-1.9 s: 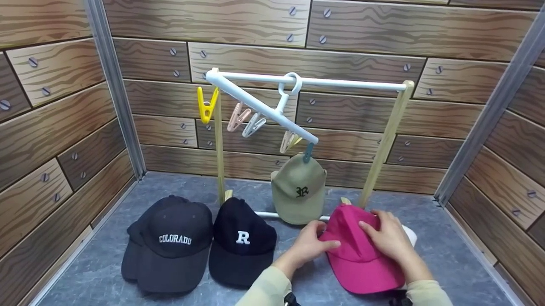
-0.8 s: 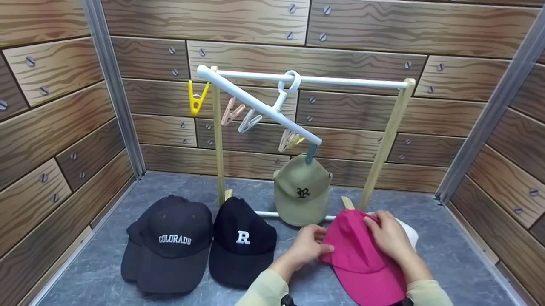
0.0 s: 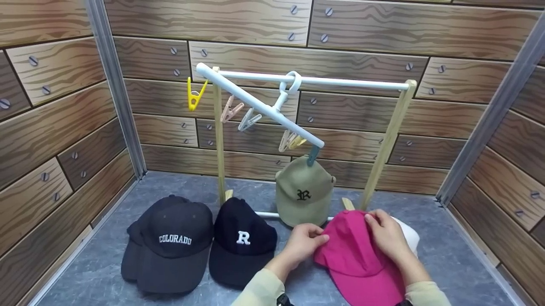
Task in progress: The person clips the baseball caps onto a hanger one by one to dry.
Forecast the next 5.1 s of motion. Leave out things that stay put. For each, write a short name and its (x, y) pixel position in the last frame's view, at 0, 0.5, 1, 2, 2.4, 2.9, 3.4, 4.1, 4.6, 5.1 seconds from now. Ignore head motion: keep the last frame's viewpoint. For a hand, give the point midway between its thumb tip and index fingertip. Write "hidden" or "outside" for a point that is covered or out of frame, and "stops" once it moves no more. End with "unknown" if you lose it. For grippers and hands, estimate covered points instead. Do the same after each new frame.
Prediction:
pink baseball cap: (359, 259) (354, 257) (340, 255) (321, 253) (312, 249) (307, 247) (303, 245) (302, 244) (303, 245) (306, 249)
left hand: (334, 239) (330, 233) (323, 225) (310, 219) (302, 215) (297, 213) (292, 212) (285, 206) (287, 209) (298, 215)
right hand: (370, 219) (369, 218) (362, 218) (348, 217) (341, 214) (339, 213) (335, 211) stops

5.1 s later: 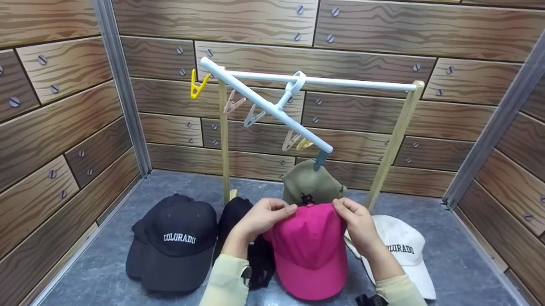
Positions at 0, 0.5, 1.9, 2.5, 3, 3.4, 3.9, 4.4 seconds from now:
pink baseball cap: (310, 250) (308, 251) (302, 253) (304, 248) (299, 240) (297, 235) (294, 225) (294, 218)
left hand: (302, 216) (305, 217) (303, 215) (304, 212) (305, 205) (303, 197) (299, 190) (300, 183)
right hand: (339, 211) (338, 212) (328, 217) (330, 213) (328, 209) (325, 205) (322, 198) (322, 191)

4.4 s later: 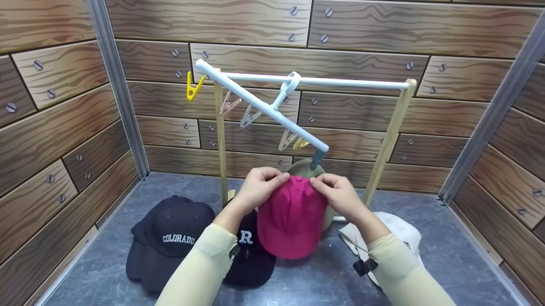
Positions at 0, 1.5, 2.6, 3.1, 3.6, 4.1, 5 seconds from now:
pink baseball cap: (291, 217) (290, 198) (288, 193) (286, 194) (285, 197) (283, 199) (277, 200)
left hand: (297, 182) (293, 163) (294, 157) (294, 158) (296, 159) (296, 162) (294, 163)
right hand: (319, 189) (315, 168) (314, 162) (311, 160) (309, 155) (308, 151) (301, 148)

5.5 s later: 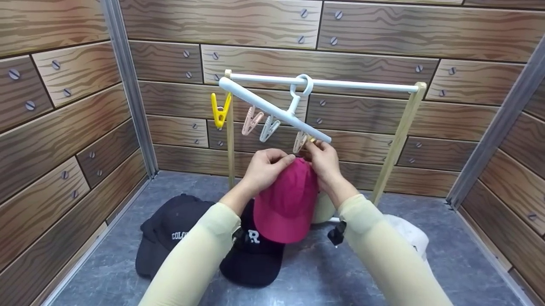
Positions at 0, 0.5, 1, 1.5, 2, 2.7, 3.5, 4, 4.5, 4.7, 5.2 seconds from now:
pink baseball cap: (285, 201) (286, 202) (286, 199) (286, 201) (285, 203) (286, 204) (291, 205) (293, 204) (295, 204) stops
light blue clip hanger: (280, 114) (280, 114) (279, 112) (280, 111) (284, 109) (285, 106) (287, 104) stops
pale yellow clothes clip: (310, 142) (307, 149) (304, 150) (305, 151) stops

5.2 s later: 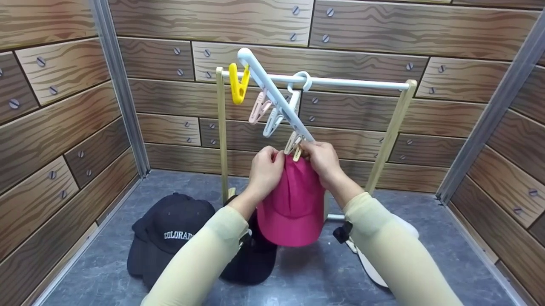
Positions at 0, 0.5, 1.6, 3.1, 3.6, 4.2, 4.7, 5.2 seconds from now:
pink baseball cap: (291, 202) (289, 199) (298, 193) (296, 189) stops
left hand: (289, 160) (292, 164) (288, 176) (286, 193) (292, 199) (303, 205) (314, 213) (328, 221)
right hand: (308, 153) (310, 155) (314, 163) (330, 188) (332, 194) (341, 199) (354, 203) (365, 207)

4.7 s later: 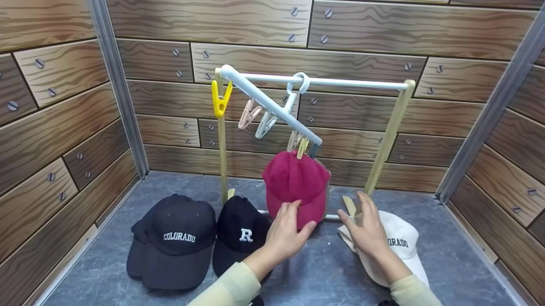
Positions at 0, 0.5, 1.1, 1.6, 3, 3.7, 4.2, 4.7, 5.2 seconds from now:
left hand: (314, 213) (327, 221) (336, 222) (341, 227) (363, 238) (362, 238) (363, 238) (364, 240) (371, 242)
right hand: (354, 204) (365, 207) (371, 211) (376, 213) (397, 221) (401, 224) (401, 225) (398, 231) (394, 234)

